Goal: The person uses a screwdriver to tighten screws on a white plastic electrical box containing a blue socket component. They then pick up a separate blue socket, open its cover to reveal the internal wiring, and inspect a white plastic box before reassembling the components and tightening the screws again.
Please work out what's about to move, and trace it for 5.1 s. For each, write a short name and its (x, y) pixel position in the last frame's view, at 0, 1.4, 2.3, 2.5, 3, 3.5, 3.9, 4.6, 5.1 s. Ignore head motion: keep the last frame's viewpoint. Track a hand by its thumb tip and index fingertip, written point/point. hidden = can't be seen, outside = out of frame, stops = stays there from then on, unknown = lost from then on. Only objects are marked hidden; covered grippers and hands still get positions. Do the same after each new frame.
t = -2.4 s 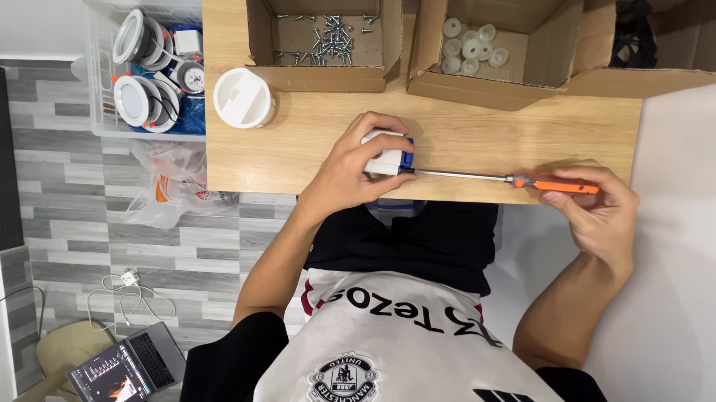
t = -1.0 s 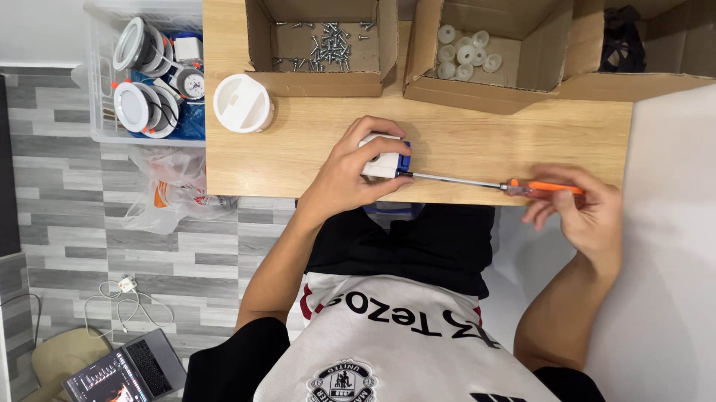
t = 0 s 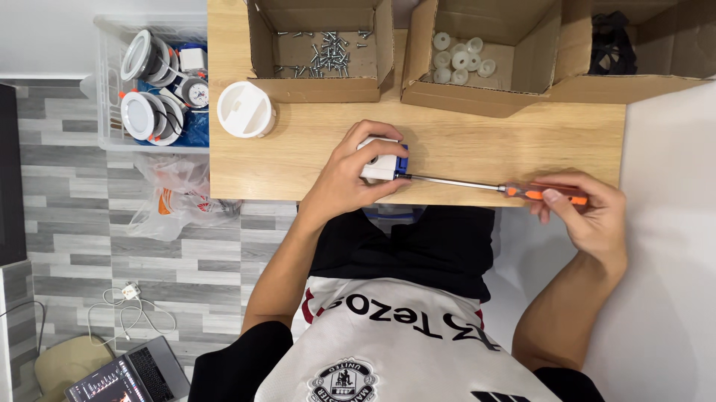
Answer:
orange-handled screwdriver: (501, 189) (502, 189) (503, 190) (504, 188) (504, 189) (475, 199) (453, 206) (555, 160) (554, 162)
small silver screw: hidden hidden hidden hidden (403, 178) (393, 168) (384, 184) (312, 32) hidden
left hand: (410, 179)/(406, 155) (410, 179)/(406, 155) (410, 179)/(406, 155) (410, 179)/(407, 155) (410, 180)/(409, 157) (365, 183)/(392, 133) (376, 165)/(418, 154) (336, 17)/outside (400, 175)/(402, 120)
right hand: (546, 191)/(539, 181) (537, 199)/(535, 171) (546, 199)/(543, 188) (534, 206)/(546, 210) (535, 212)/(548, 203) (502, 225)/(518, 206) (483, 233)/(488, 205) (593, 185)/(601, 169) (622, 169)/(623, 161)

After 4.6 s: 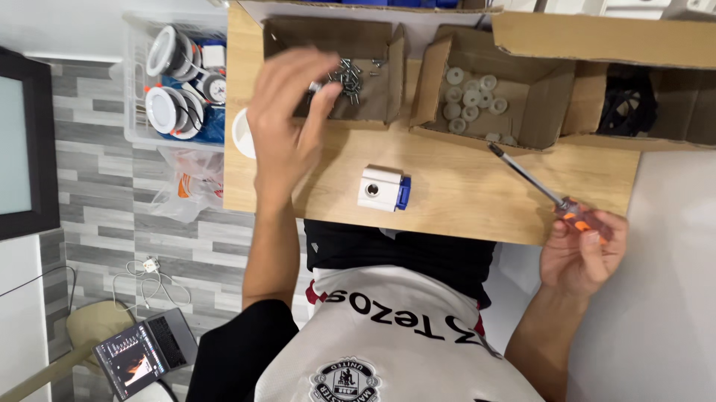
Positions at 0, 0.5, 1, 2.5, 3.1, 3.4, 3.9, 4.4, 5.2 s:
orange-handled screwdriver: (556, 201) (553, 206) (541, 211) (516, 209) (518, 207) (515, 210) (519, 214) stops
white electrical box with blue socket: (383, 190) (382, 193) (394, 182) (403, 185) stops
left hand: (335, 84)/(336, 64) (394, 216)/(400, 163) (416, 218)/(414, 167) (413, 199)/(421, 172) stops
right hand: (590, 232)/(600, 216) (617, 225)/(621, 214) (612, 225)/(617, 220) (549, 220)/(565, 231) (559, 222)/(573, 218) (564, 216)/(555, 194) (554, 232)/(578, 226) (564, 222)/(569, 213) (561, 234)/(568, 221)

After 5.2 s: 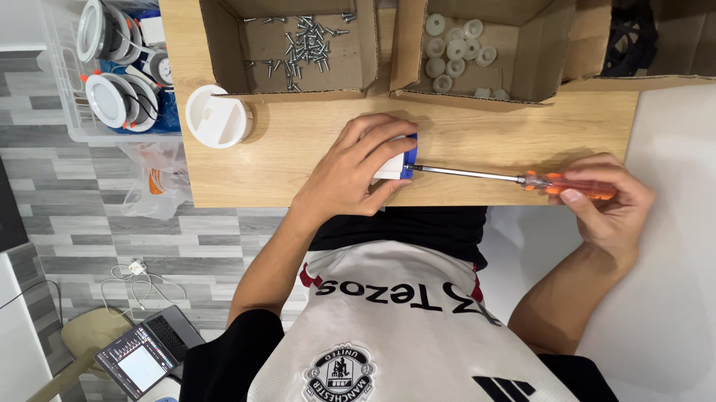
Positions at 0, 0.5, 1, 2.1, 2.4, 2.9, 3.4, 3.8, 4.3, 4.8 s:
orange-handled screwdriver: (518, 179) (516, 181) (519, 174) (519, 180) (511, 181) (456, 174) (512, 162) (534, 162) (546, 171) (535, 172)
small silver screw: (407, 166) (407, 166) (407, 166) (410, 163) (409, 162) (358, 133) hidden hidden hidden hidden
left hand: (409, 176)/(413, 144) (411, 176)/(415, 144) (412, 178)/(415, 145) (419, 187)/(418, 148) (401, 202)/(420, 144) (341, 136)/(388, 116) (286, 24)/outside (412, 190)/(416, 136) (410, 187)/(413, 137) (427, 179)/(409, 155)
right hand: (564, 191)/(570, 176) (578, 183)/(557, 170) (552, 191)/(578, 178) (556, 203)/(572, 199) (547, 205)/(562, 199) (489, 202)/(499, 181) (548, 193)/(560, 185) (600, 177)/(593, 166) (634, 175)/(613, 171) (622, 173)/(609, 177)

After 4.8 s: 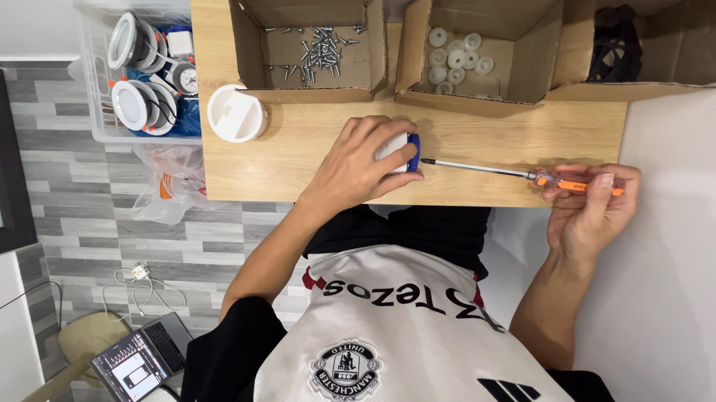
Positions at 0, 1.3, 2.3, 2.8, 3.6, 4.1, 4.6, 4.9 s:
orange-handled screwdriver: (527, 174) (511, 183) stops
left hand: (425, 174)/(408, 151) (412, 173)/(414, 159) (410, 171)/(415, 159) (407, 171)/(413, 158) (407, 171)/(414, 158) (411, 170)/(414, 158) stops
right hand: (606, 173)/(596, 179) (556, 197)/(575, 187) (544, 203)/(567, 195) (549, 198)/(553, 186) (558, 199)/(569, 184) (564, 180)/(551, 184) (550, 209)/(569, 168) (558, 188)/(557, 182)

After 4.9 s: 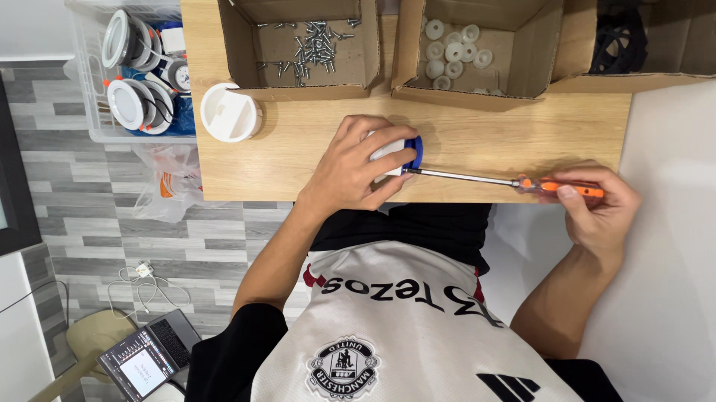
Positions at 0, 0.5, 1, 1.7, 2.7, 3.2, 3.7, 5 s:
orange-handled screwdriver: (512, 183) (511, 182) (515, 180) (515, 182) (532, 180) (541, 182) (539, 181) (518, 177)
left hand: (413, 169)/(412, 156) (409, 170)/(410, 156) (411, 168)/(411, 156) (409, 170)/(410, 155) (417, 177)/(412, 148) (399, 153)/(399, 152) (385, 149)/(380, 121) (412, 165)/(416, 148)
right hand: (561, 184)/(561, 177) (555, 200)/(553, 166) (554, 200)/(585, 168) (552, 199)/(579, 183) (578, 195)/(594, 185) (586, 200)/(603, 192) (584, 200)/(602, 192) (569, 185)/(577, 179)

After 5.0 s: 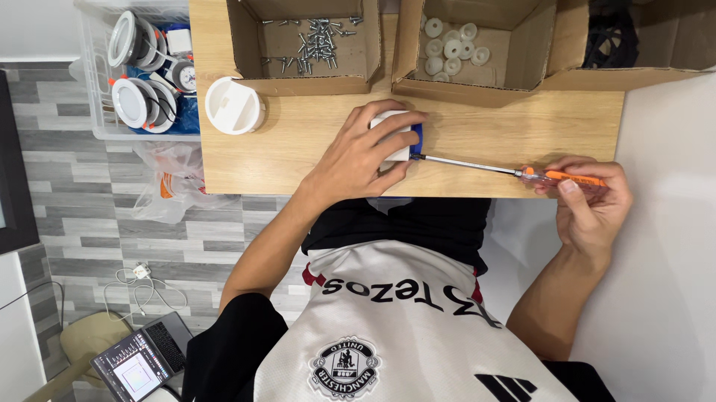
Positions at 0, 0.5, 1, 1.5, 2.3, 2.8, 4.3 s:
right hand: (565, 180)/(574, 174) (560, 178)/(546, 177) (547, 187)/(556, 173) (563, 174)/(535, 175) (564, 166)/(550, 172) (551, 185)/(573, 174) (554, 181)/(561, 175)

